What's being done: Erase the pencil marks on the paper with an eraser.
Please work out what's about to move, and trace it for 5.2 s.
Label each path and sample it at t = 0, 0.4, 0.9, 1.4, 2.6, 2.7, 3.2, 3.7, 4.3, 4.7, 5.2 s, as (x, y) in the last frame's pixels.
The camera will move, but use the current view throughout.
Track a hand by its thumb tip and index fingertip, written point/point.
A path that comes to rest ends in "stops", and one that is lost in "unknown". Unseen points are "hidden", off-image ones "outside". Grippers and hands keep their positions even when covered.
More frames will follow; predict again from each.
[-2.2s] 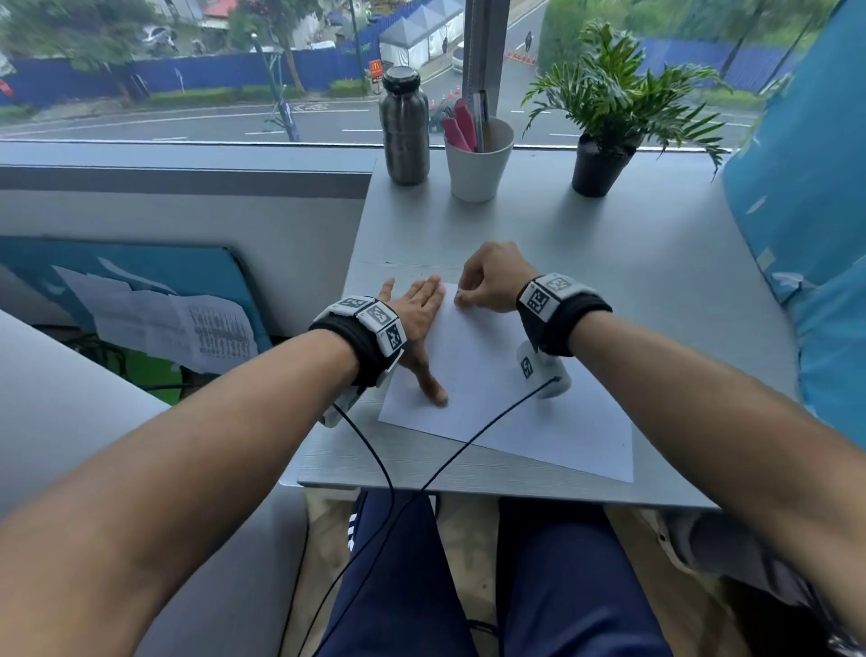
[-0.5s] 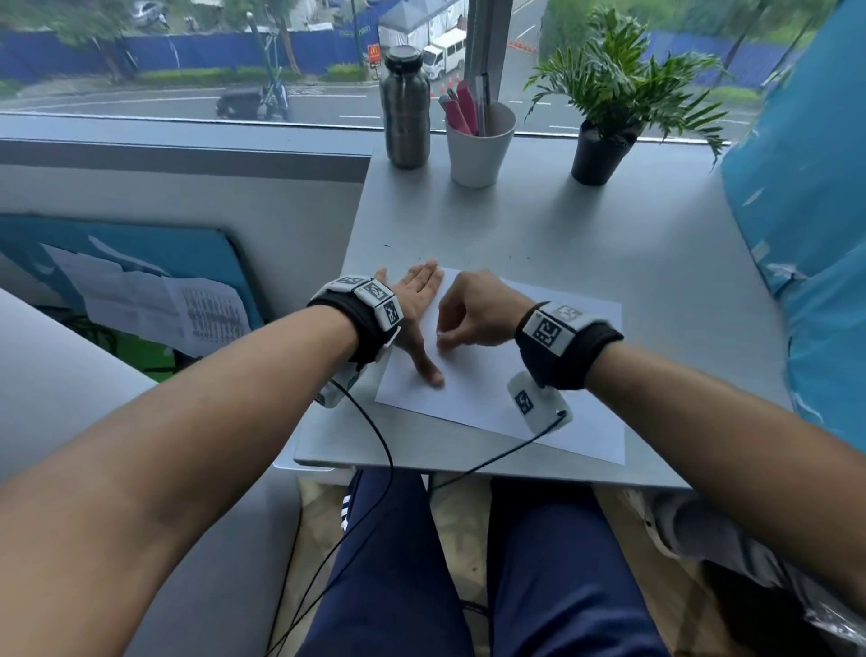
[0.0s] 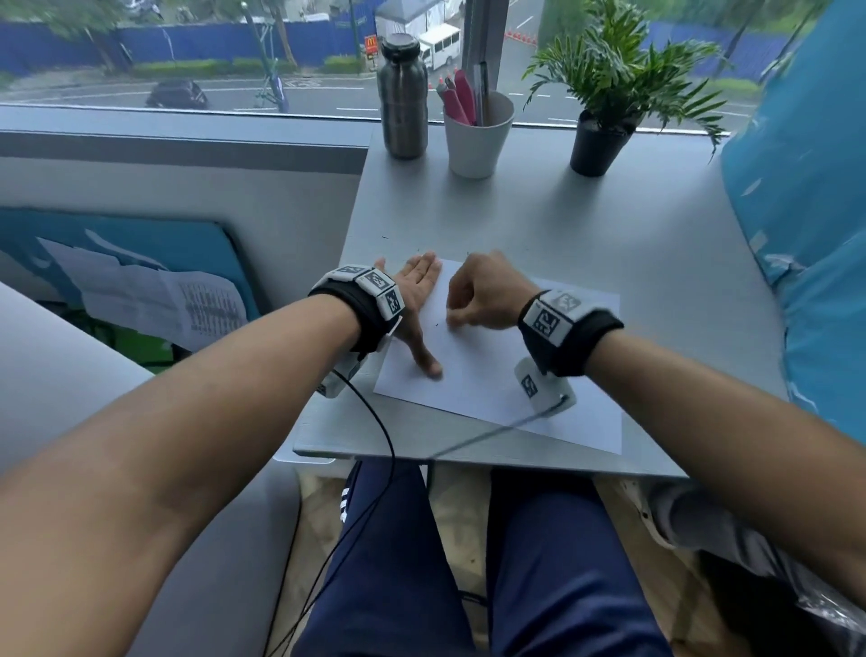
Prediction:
left hand: (443, 372)/(434, 257) (442, 372)/(432, 256) (444, 373)/(435, 258) (441, 370)/(437, 266) (444, 388)/(426, 303) (443, 398)/(428, 302) (443, 403)/(428, 302) (443, 404)/(426, 302) (443, 404)/(433, 305) stops
right hand: (453, 321)/(454, 316) (452, 347)/(453, 341) (460, 311)/(462, 311) (537, 342)/(542, 341) (537, 343)/(543, 339) (531, 342)/(530, 336) (431, 363)/(434, 356) (434, 364)/(441, 358) (445, 337)/(451, 332) (446, 339)/(452, 330) (450, 392)/(452, 382)

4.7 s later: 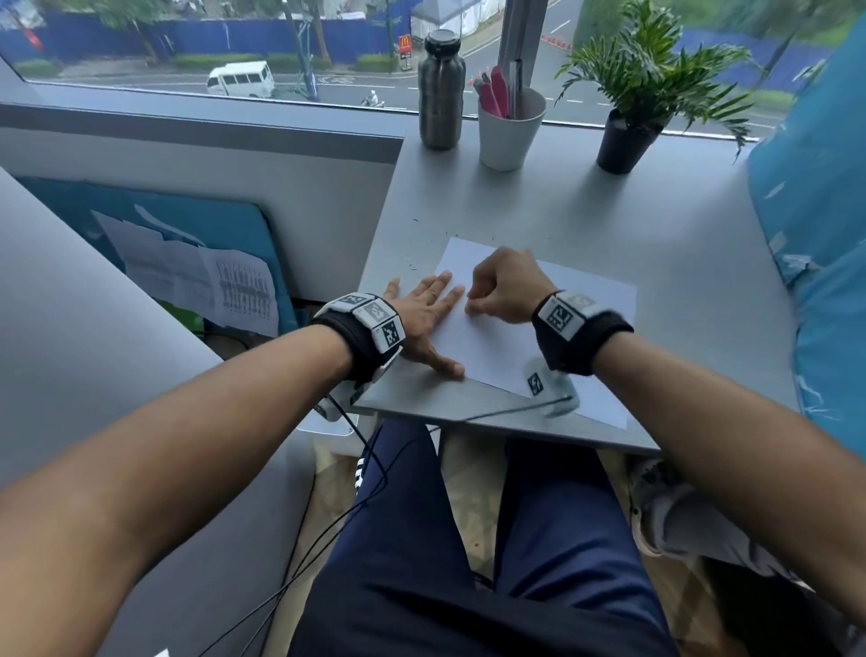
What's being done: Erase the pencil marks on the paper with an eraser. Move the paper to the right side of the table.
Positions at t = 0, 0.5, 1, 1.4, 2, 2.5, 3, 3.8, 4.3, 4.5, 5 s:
white sheet of paper: (524, 335) (524, 335) (524, 335) (524, 335) (524, 335) (524, 335) (524, 335) (524, 335) (557, 315) (558, 308) (568, 298)
small white eraser: hidden hidden hidden hidden hidden hidden hidden (586, 316) (602, 299) (609, 292) (626, 273)
left hand: (462, 374)/(458, 284) (463, 372)/(458, 284) (463, 374)/(459, 284) (462, 372)/(459, 283) (463, 358)/(429, 279) (482, 404)/(465, 329) (506, 415)/(511, 350) (468, 299)/(440, 245) (493, 305)/(465, 238) (499, 304)/(466, 241) (505, 294)/(466, 240)
right hand: (470, 314)/(475, 305) (470, 360)/(472, 352) (471, 333)/(475, 325) (479, 364)/(481, 356) (569, 333)/(575, 330) (566, 333)/(576, 330) (567, 334)/(577, 329) (566, 336)/(576, 330) (604, 312)/(614, 313) (594, 304)/(603, 307) (617, 273)/(629, 271)

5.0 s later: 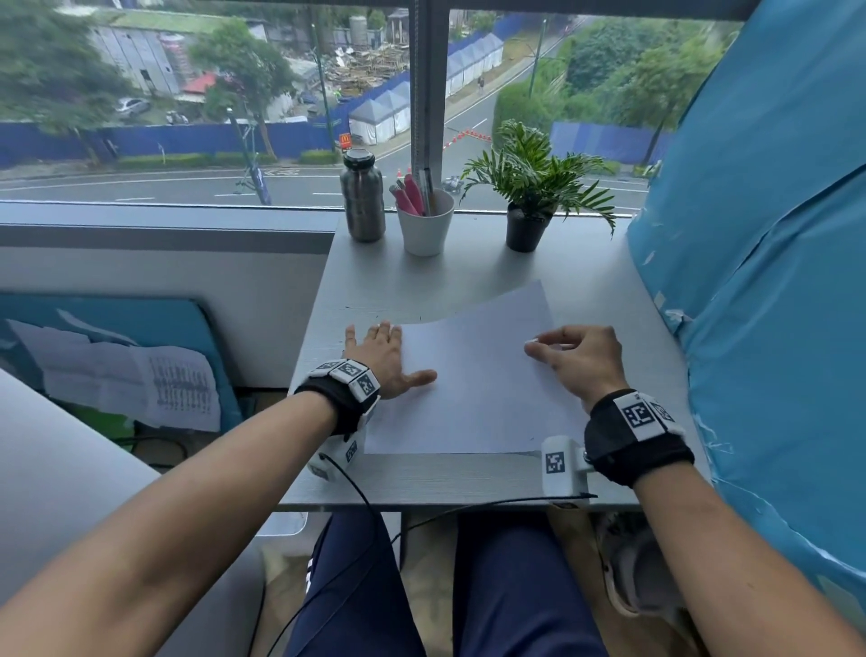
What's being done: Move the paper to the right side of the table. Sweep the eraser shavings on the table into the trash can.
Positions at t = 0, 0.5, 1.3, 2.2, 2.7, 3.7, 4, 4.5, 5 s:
white sheet of paper: (471, 377) (456, 288) (602, 279) (598, 349) (611, 361) stops
small white eraser: (532, 343) (530, 293) hidden hidden (599, 399) (599, 409) stops
left hand: (434, 370)/(394, 322) (390, 304)/(358, 271) (485, 361)/(481, 353) (537, 450)/(548, 402) (534, 427)/(525, 367) (523, 339)/(499, 307) (444, 349)/(398, 317) (496, 342)/(469, 306) (558, 383)/(541, 337)
right hand: (525, 343)/(534, 340) (531, 297)/(543, 276) (656, 303)/(662, 301) (587, 386)/(599, 382) (583, 413)/(609, 390) (590, 428)/(611, 406) stops

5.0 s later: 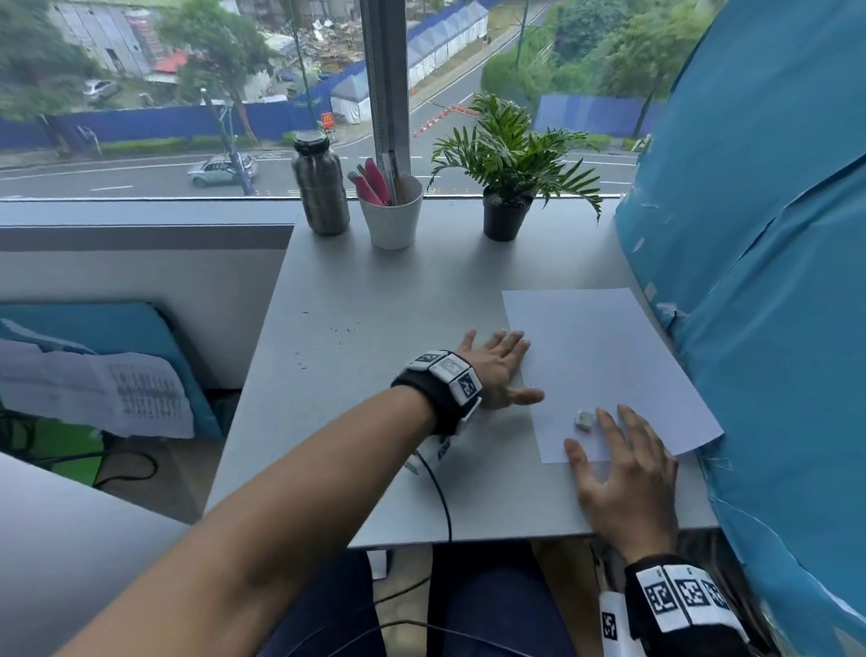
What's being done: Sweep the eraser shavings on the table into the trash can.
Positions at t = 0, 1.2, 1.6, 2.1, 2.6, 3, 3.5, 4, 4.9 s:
dark eraser shavings: (314, 339) hidden (332, 337) (318, 349) stops
left hand: (539, 393)/(521, 339) (354, 385)/(360, 332) (327, 349)/(312, 303) (253, 536)/(314, 461) (301, 539)/(363, 463) (375, 437)/(390, 364) (380, 395)/(354, 328) (428, 380)/(405, 329) (342, 333)/(349, 287)

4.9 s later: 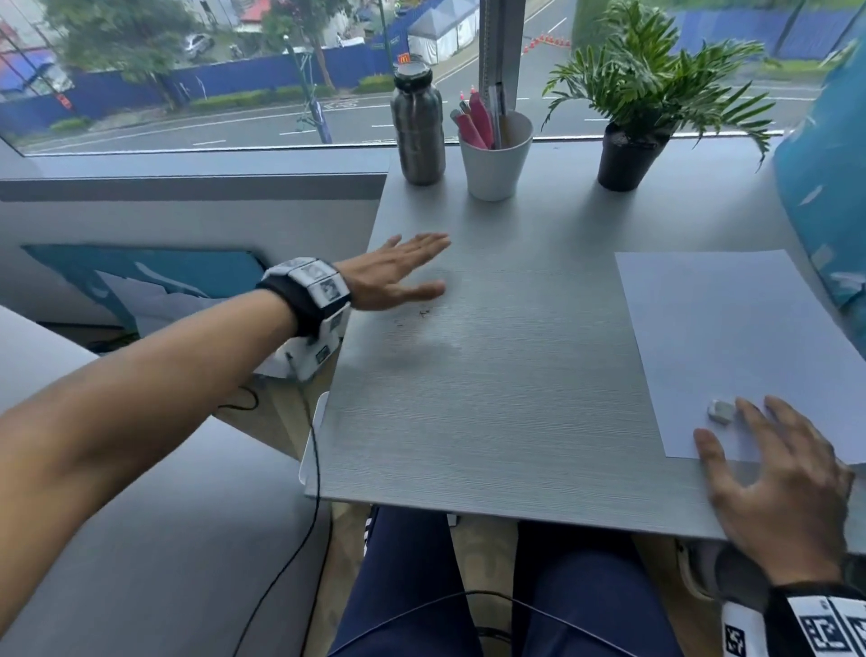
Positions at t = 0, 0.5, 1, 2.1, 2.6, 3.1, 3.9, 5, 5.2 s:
white plastic trash can: (313, 440) (313, 440) (313, 440) hidden hidden hidden (301, 357) (313, 356) (309, 351)
left hand: (444, 292)/(448, 242) (422, 338)/(429, 287) unknown

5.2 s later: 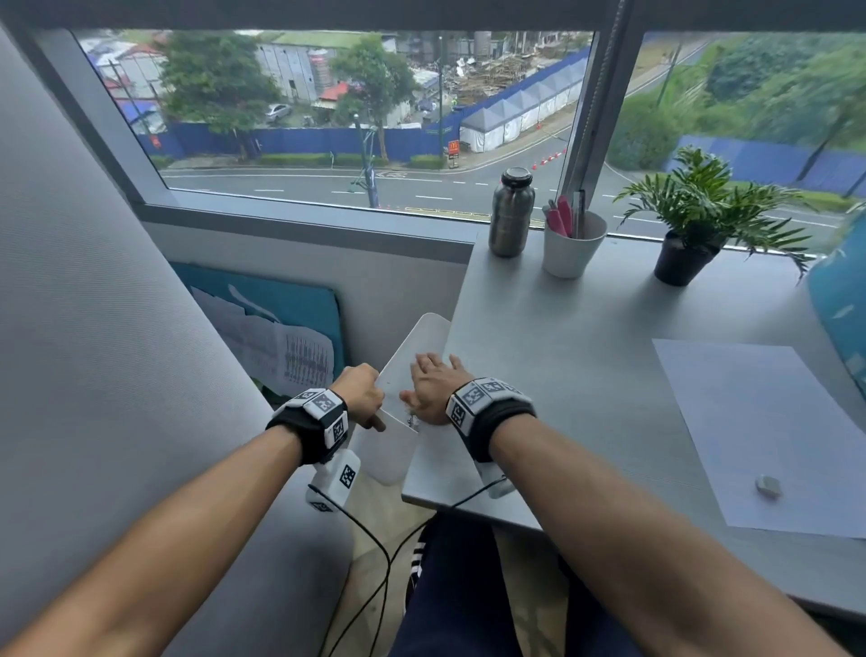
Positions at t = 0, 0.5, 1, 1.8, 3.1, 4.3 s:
white plastic trash can: (403, 377) (402, 393) (400, 406) (396, 384) (396, 414) (403, 377)
left hand: (379, 392)/(377, 399) (374, 399)/(370, 410) (373, 413)/(372, 421) (372, 407)/(372, 413) (370, 416)/(369, 427) (357, 395)/(370, 399)
right hand: (402, 392)/(417, 360) (396, 435)/(439, 365) (436, 433)/(497, 375) (364, 443)/(398, 384) (425, 399)/(475, 353) (502, 416)/(483, 324)

